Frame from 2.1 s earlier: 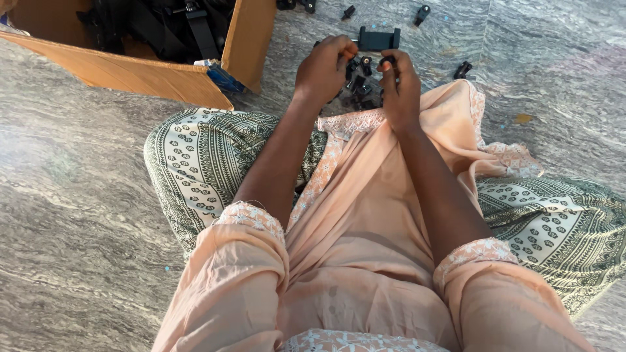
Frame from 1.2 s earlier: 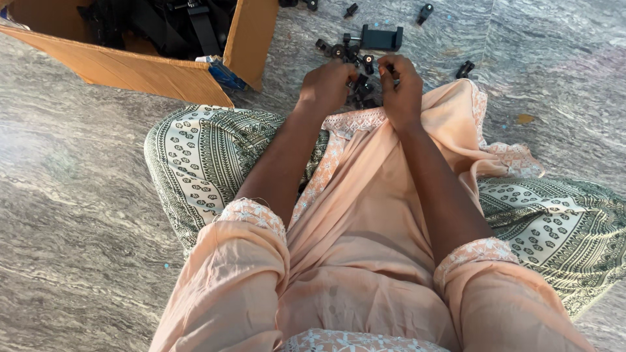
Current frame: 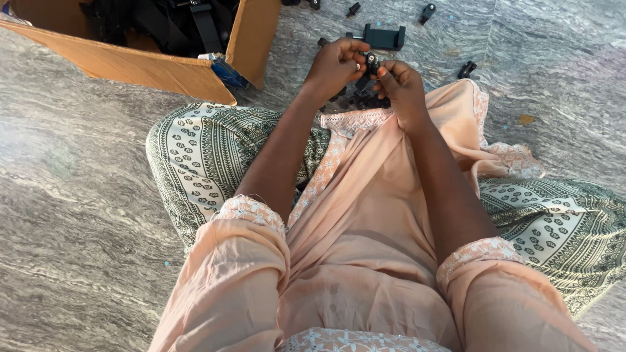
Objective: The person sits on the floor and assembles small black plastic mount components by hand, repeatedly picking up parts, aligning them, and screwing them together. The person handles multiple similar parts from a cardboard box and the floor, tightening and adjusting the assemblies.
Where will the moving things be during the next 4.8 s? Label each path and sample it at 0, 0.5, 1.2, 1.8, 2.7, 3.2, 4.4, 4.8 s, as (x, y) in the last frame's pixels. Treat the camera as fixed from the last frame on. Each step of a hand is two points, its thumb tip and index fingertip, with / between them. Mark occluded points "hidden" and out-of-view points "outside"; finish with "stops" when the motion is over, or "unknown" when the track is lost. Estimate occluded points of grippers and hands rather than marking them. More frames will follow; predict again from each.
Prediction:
small black plastic mount adapter: (374, 66) (374, 67) (406, 63) (386, 61) (380, 62) stops
left hand: (352, 65)/(364, 50) (364, 68)/(371, 52) (355, 52)/(357, 43) (365, 59)/(368, 44) (369, 60)/(370, 54) (368, 69)/(366, 56) stops
right hand: (380, 69)/(375, 69) (383, 68)/(375, 71) (406, 64)/(411, 44) (396, 61)/(385, 54) (389, 64)/(383, 55) stops

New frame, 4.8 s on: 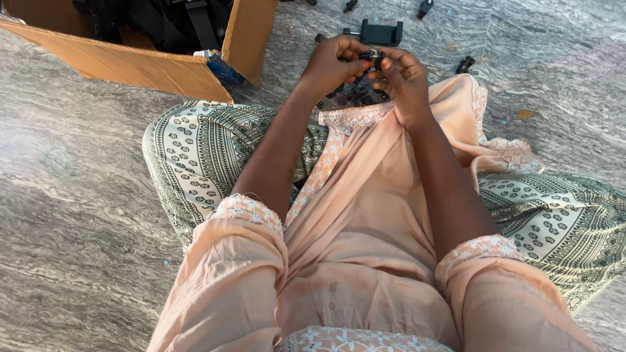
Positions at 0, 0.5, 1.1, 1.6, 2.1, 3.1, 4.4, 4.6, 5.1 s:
left hand: (366, 63)/(363, 52) (364, 52)/(365, 56) (368, 61)/(367, 49) (366, 51)/(362, 62) (366, 61)/(364, 52) (366, 57)/(365, 49) (370, 56)/(370, 56) (363, 50)/(367, 69) (367, 56)/(365, 75)

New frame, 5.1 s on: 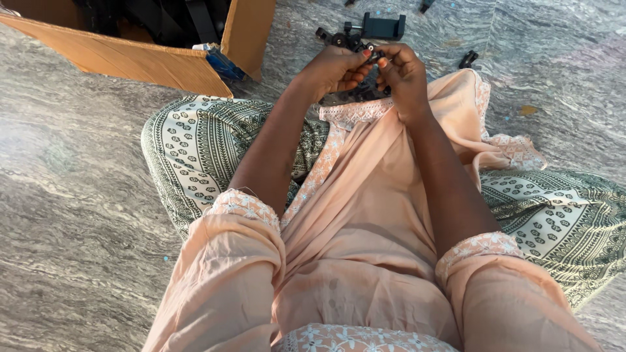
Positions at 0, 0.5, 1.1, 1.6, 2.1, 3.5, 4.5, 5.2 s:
small black plastic mount adapter: (376, 56) (379, 55) (381, 55) (415, 42) (387, 46) (353, 28) (359, 36) (366, 47)
black thumb screw with metal shaft: hidden hidden hidden hidden (385, 67) (396, 56) (385, 51) (380, 58)
left hand: (368, 51)/(367, 70) (373, 49)/(364, 61) (372, 51)/(366, 52) (371, 53)/(376, 31) (371, 51)/(371, 45) (346, 30)/(350, 12) (353, 36)/(360, 18) (359, 41)/(363, 30)
right hand: (379, 60)/(378, 51) (383, 56)/(382, 51) (388, 54)/(385, 54) (425, 42)/(420, 42) (397, 49)/(392, 46) (395, 55)/(392, 46) (385, 56)/(389, 43) (384, 55)/(385, 54)

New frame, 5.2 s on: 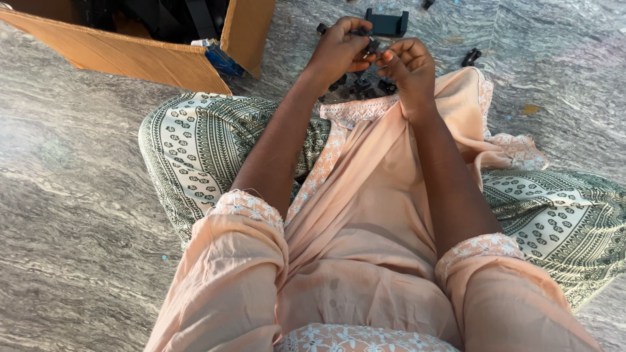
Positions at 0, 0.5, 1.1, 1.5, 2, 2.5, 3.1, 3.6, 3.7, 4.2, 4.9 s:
small black plastic mount adapter: (370, 44) (377, 48) (379, 54) (379, 57) (382, 56) (383, 55) (382, 49) (385, 53) (385, 54) (383, 55) (377, 57)
left hand: (362, 38)/(367, 26) (374, 55)/(379, 40) (374, 53)/(367, 44) (370, 50)/(366, 46) (376, 54)/(366, 47) (375, 51)/(362, 58) (374, 54)/(373, 41) (367, 34)/(355, 66) (366, 39)/(353, 62) (370, 70)/(363, 48) (375, 60)/(379, 47)

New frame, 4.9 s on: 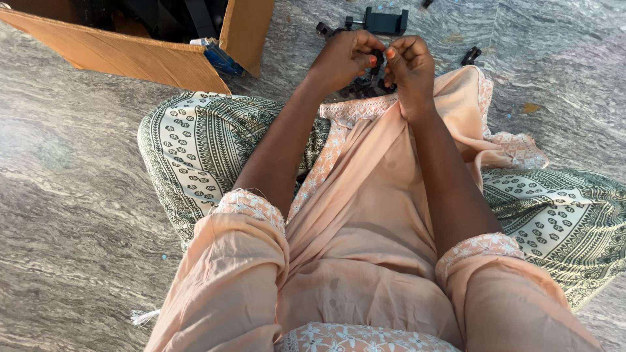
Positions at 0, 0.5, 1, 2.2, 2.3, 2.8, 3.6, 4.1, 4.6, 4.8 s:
small black plastic mount adapter: (377, 57) (375, 52) (377, 52) (381, 54) (381, 54) (356, 26) (372, 44) stops
black thumb screw with metal shaft: (388, 53) (383, 54) (385, 52) hidden hidden (402, 47) (384, 49) stops
left hand: (375, 60)/(379, 47) (371, 53)/(379, 41) (373, 53)/(380, 42) (378, 55)/(384, 45) (377, 55)/(382, 45) (360, 26)/(357, 17) (376, 55)/(375, 38) (374, 57)/(379, 33) stops
right hand: (391, 49)/(393, 50) (385, 54)/(383, 50) (388, 51)/(385, 48) (391, 50)/(386, 66) (393, 48)/(387, 65) (404, 42)/(407, 43) (384, 55)/(389, 49) stops

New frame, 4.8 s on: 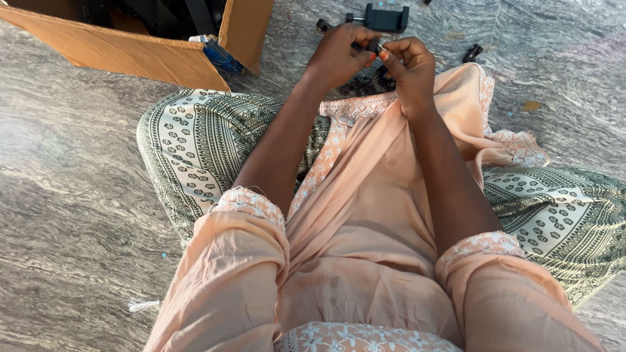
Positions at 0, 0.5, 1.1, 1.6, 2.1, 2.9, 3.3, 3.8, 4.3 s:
small black plastic mount adapter: (375, 46) (375, 49) (376, 52) (374, 45) (375, 49) (374, 47) (363, 58) (362, 57) (371, 51)
black thumb screw with metal shaft: (385, 50) (385, 52) (386, 53) (384, 46) (384, 51) (376, 57) (371, 60) (371, 59) (378, 53)
left hand: (373, 57)/(378, 35) (373, 60)/(377, 39) (374, 63)/(376, 45) (373, 57)/(374, 40) (372, 58)/(375, 41) (373, 43)/(371, 42) (366, 47)/(362, 56) (364, 46)/(362, 55) (369, 42)/(375, 35)
right hand: (381, 53)/(387, 48) (386, 49)/(384, 57) (391, 49)/(383, 65) (382, 50)/(386, 46) (384, 50)/(382, 55) (377, 54)/(380, 57) (371, 60)/(376, 60) (371, 65)/(376, 59) (377, 56)/(383, 54)

